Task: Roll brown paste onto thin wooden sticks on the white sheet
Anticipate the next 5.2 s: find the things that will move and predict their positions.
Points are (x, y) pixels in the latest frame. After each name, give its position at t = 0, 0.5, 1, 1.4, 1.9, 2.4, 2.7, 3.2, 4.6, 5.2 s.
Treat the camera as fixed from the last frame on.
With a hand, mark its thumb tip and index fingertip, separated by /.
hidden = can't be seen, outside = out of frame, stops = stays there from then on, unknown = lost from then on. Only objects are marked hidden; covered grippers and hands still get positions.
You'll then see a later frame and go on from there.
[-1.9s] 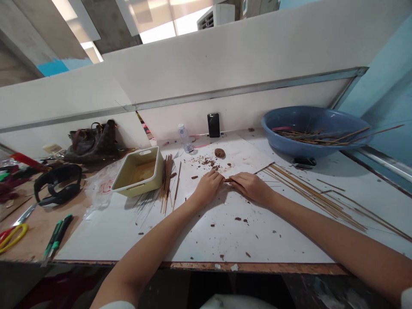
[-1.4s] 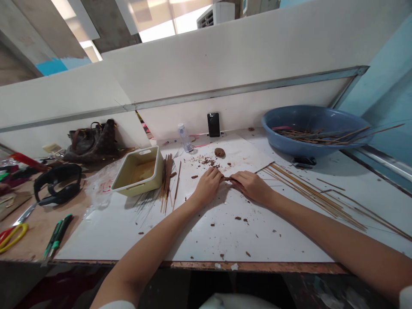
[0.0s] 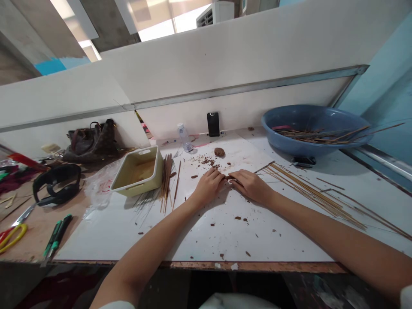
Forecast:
left hand: (227, 181)/(228, 181) (229, 182)/(230, 181) (227, 181)/(229, 178) (226, 180)/(227, 181) (222, 178)/(226, 178) (222, 177)/(224, 178) (220, 176)/(224, 177) (219, 176)/(223, 178) (225, 181)/(227, 179) (227, 181)/(227, 181)

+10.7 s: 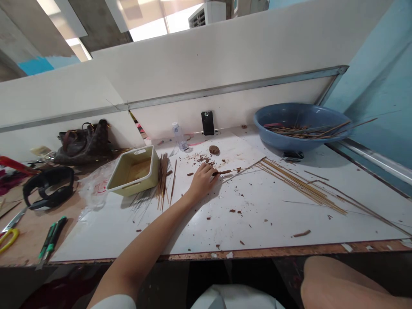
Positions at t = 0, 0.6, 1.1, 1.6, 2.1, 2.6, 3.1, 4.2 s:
brown paste roll: (220, 173) (219, 173) (219, 175) (220, 175) (220, 180) (212, 184) (202, 187) (208, 184)
thin wooden stick: (245, 170) (245, 170) (245, 170) (242, 176) (242, 179) (238, 181) (235, 183) (234, 185)
left hand: (219, 174)/(219, 176) (217, 174)/(219, 175) (213, 175)/(215, 174) (219, 178)/(216, 168) (212, 184)/(216, 183) (205, 185)/(208, 185) (194, 189)/(199, 189) (201, 187)/(204, 185)

